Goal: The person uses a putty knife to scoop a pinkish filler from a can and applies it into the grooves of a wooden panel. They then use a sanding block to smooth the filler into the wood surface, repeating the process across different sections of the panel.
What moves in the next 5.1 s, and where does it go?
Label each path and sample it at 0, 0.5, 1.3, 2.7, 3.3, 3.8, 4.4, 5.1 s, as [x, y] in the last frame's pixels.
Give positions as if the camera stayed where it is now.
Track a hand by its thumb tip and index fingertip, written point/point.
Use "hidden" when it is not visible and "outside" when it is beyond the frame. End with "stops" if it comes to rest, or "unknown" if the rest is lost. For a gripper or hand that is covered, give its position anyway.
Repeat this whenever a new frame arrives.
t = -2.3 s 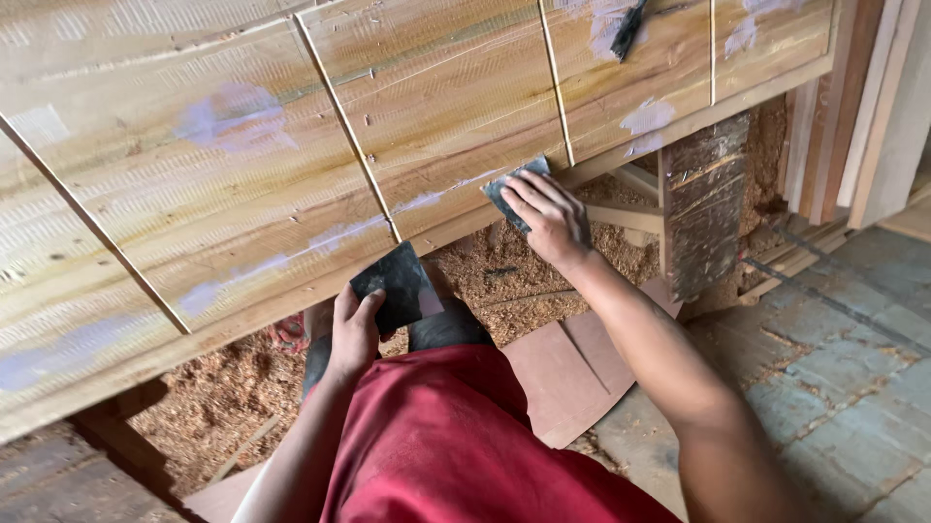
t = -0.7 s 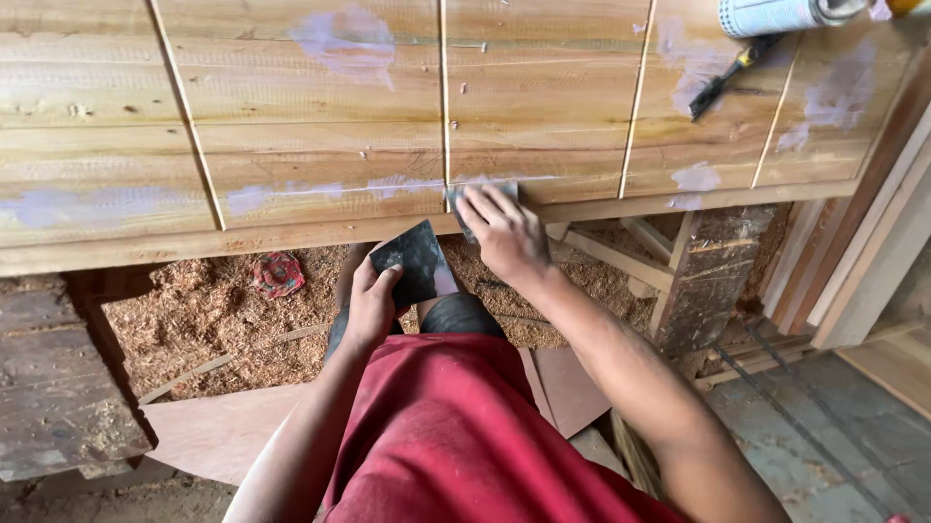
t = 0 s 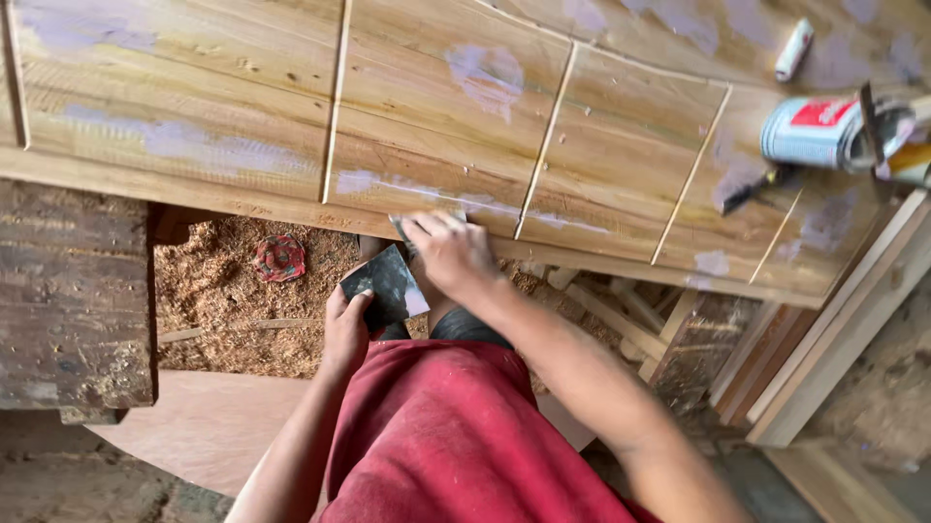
dark square metal scraper: [386, 288] [396, 267] [487, 250] [420, 243] [460, 262] [476, 271] [550, 276] [599, 306]
filler-smeared metal scraper: [422, 225] [459, 127] hidden [537, 245] [572, 258] [617, 250] [608, 287] [632, 327]
left hand: [368, 293]/[369, 268] [379, 270]/[382, 243] [476, 248]/[485, 231] [408, 249]/[406, 224] [449, 266]/[451, 242] [465, 274]/[464, 254] [539, 270]/[544, 263] [593, 288]/[603, 282]
right hand: [426, 221]/[403, 210] [474, 143]/[463, 148] [558, 292]/[532, 269] [545, 245]/[528, 237] [583, 261]/[569, 246] [612, 259]/[607, 247] [609, 306]/[605, 290] [651, 307]/[634, 303]

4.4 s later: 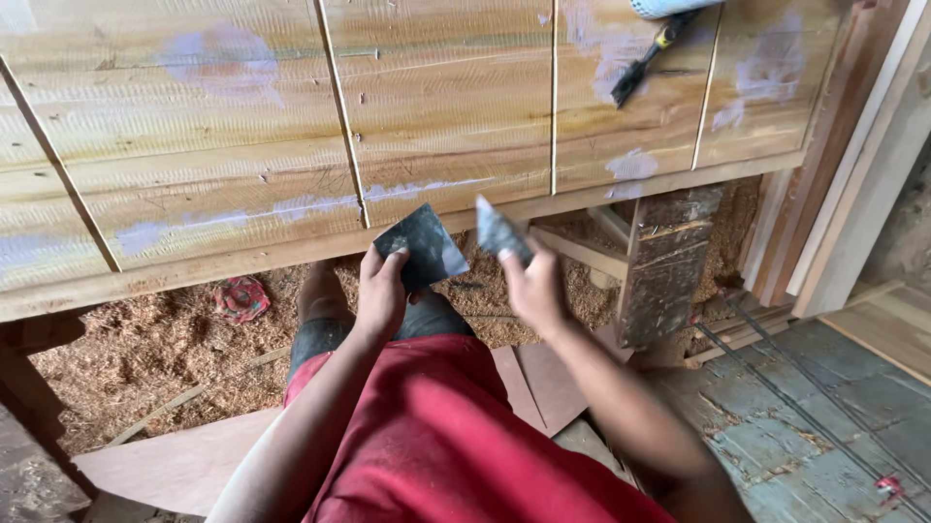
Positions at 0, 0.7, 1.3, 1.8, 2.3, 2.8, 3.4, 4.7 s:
dark square metal scraper: [420, 248] [475, 266] [382, 281] [230, 307] [247, 321] [260, 327] [264, 318] [337, 215]
filler-smeared metal scraper: [500, 232] [532, 275] [441, 308] [391, 239] [345, 224] [340, 230] [243, 232] [477, 191]
left hand: [403, 249]/[410, 237] [456, 250]/[473, 237] [366, 271]/[379, 258] [209, 319]/[207, 305] [226, 328]/[224, 303] [239, 334]/[241, 311] [246, 330]/[247, 306] [318, 225]/[317, 203]
right hand: [508, 254]/[501, 236] [538, 245]/[524, 244] [433, 292]/[443, 286] [401, 239]/[399, 224] [367, 235]/[358, 217] [337, 235]/[323, 225] [260, 214]/[253, 219] [504, 194]/[475, 183]

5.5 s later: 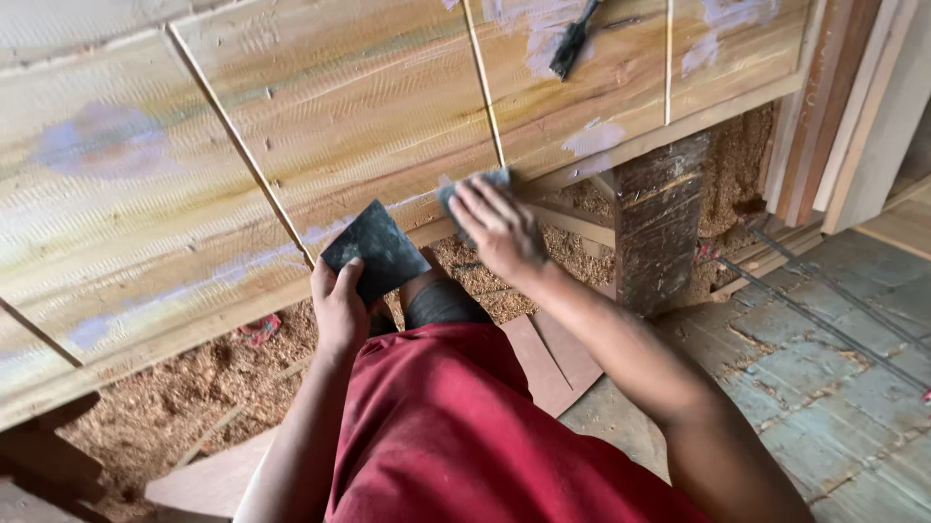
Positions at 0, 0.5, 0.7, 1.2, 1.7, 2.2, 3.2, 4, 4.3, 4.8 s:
dark square metal scraper: [374, 251] [376, 247] [390, 235] [457, 219] [462, 174] [409, 157] [337, 147] stops
filler-smeared metal scraper: [471, 198] [514, 178] [536, 176] [548, 161] [536, 143] stops
round metal can lid: hidden hidden hidden hidden outside outside outside outside [423, 4] [396, 116]
small thin mixing stick: outside outside outside outside outside outside outside [639, 40] [637, 38] [645, 196]
left hand: [354, 261]/[355, 248] [355, 250]/[360, 236] [372, 240]/[376, 236] [441, 219]/[440, 216] [439, 182]/[440, 183] [388, 164]/[390, 174] [324, 176]/[312, 156] outside [362, 9]/outside [355, 145]/[342, 129]
right hand: [485, 208]/[456, 199] [518, 188]/[500, 183] [549, 179]/[526, 171] [559, 180]/[535, 166] [588, 51]/[606, 35] outside [375, 65]/outside [589, 122]/[580, 120] [593, 120]/[580, 106] [638, 233]/[623, 224]

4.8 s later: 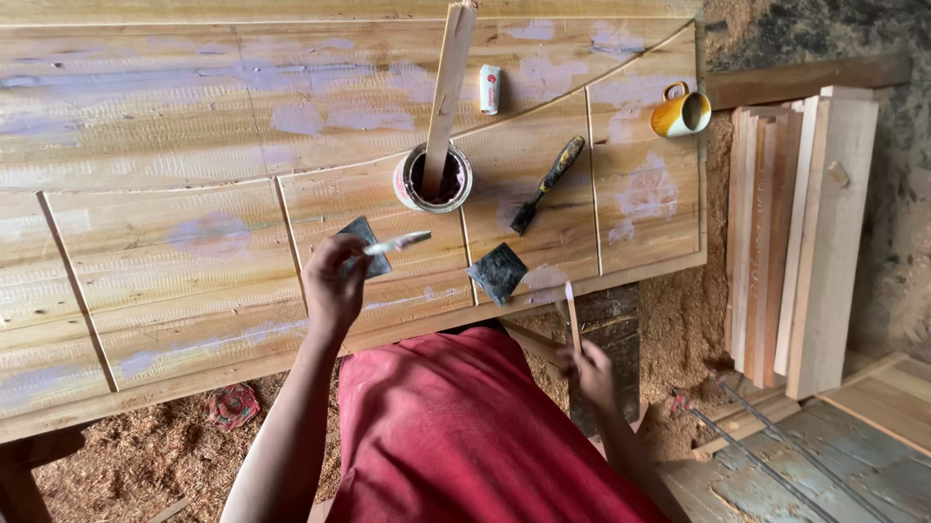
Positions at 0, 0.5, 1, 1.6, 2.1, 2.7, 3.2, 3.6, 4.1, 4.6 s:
red and white filler can: [433, 177] [433, 177] [433, 177] [433, 177] [433, 177] [440, 199] [446, 202] [442, 186] [426, 183] [426, 183]
round metal can lid: [396, 243] [397, 253] [333, 218] [344, 200] [320, 200] stops
long flat wooden stick: [448, 96] [448, 96] [452, 91] [518, 159] [516, 156] [548, 198] [548, 211] [489, 217] [509, 217] [507, 230]
left hand: [367, 256]/[361, 246] [368, 270]/[363, 258] [315, 234]/[312, 235] [326, 214]/[320, 213] [324, 215]/[281, 186] [447, 237]/[419, 169] [451, 241]/[433, 179] [450, 221]/[406, 163] [364, 276]/[325, 237] [362, 264]/[347, 247]
right hand: [576, 355]/[565, 347] [543, 307]/[545, 295] [433, 126]/[443, 115] [480, 169]/[484, 169] [477, 172]/[479, 175] [505, 204]/[509, 202] [513, 214]/[516, 224] [509, 232]/[506, 221] [530, 238]/[527, 226] [526, 249]/[523, 242]

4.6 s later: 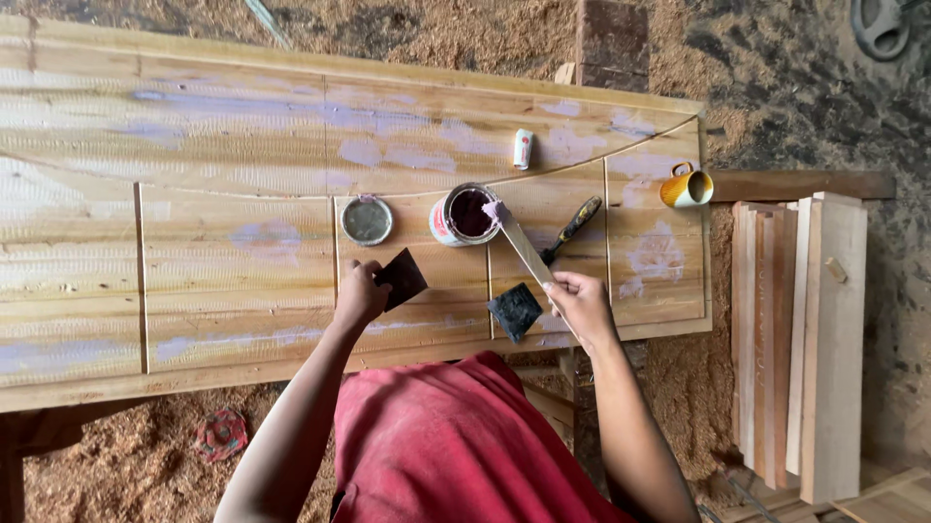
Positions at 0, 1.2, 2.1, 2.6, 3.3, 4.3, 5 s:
dark square metal scraper: [400, 278] [464, 269] [473, 283] [473, 287] [459, 262] [473, 268] [477, 278]
long flat wooden stick: [532, 261] [604, 296] [603, 289] [589, 302] [559, 313] [563, 323] [571, 310]
left hand: [392, 285]/[381, 268] [441, 242]/[467, 244] [453, 260]/[475, 258] [455, 264]/[476, 262] [435, 247]/[452, 246] [455, 247]/[486, 244] [455, 253]/[479, 250]
right hand: [546, 283]/[544, 278] [619, 305]/[589, 292] [637, 299]/[617, 279] [620, 310]/[607, 291] [582, 346]/[571, 316] [578, 331]/[555, 333] [598, 325]/[587, 310]

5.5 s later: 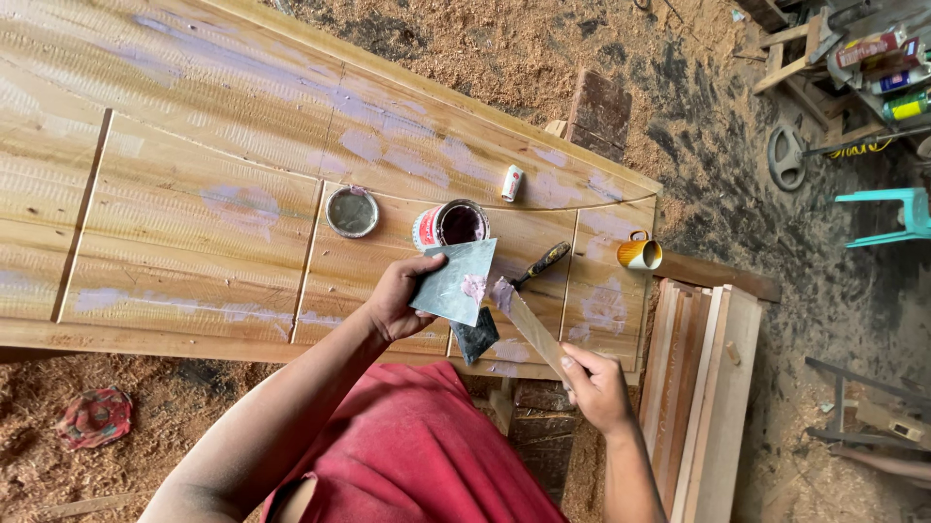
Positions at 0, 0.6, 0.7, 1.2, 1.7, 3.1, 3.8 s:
dark square metal scraper: [455, 280] [457, 276] [455, 276] [448, 273] [450, 263] [438, 302] [461, 316]
long flat wooden stick: [538, 337] [521, 340] [519, 337] [498, 302] [493, 314] [524, 330] [529, 341]
left hand: [438, 256]/[459, 261] [426, 257]/[445, 260] [425, 257]/[442, 261] [418, 260]/[434, 262] [424, 249]/[438, 251] [406, 273]/[414, 277] [428, 283]/[437, 290]
right hand: [563, 362]/[557, 344] [545, 368]/[537, 354] [539, 366]/[533, 351] [509, 341]/[502, 325] [505, 348]/[502, 325] [526, 376]/[530, 359] [527, 385]/[530, 369]

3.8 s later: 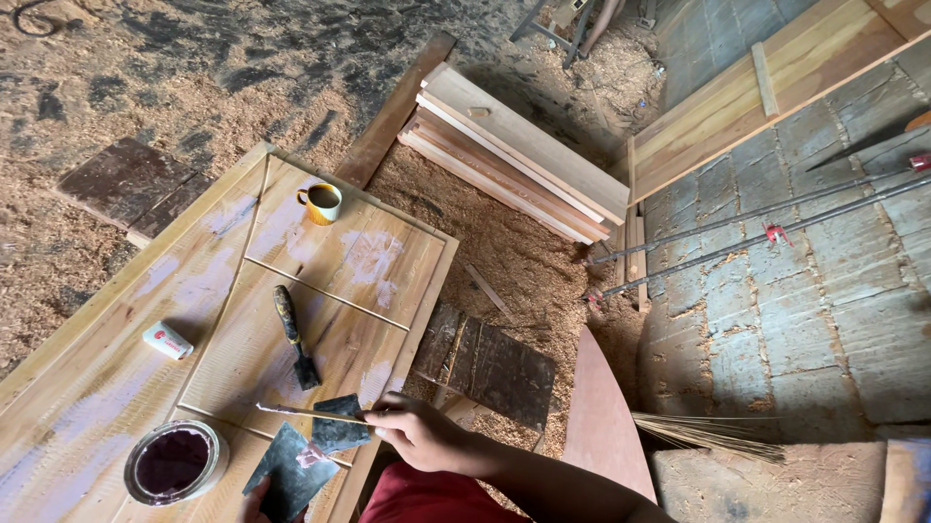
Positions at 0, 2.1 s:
dark square metal scraper: [291, 469] [256, 520]
left hand: [263, 465]/[281, 447] outside/[51, 497]

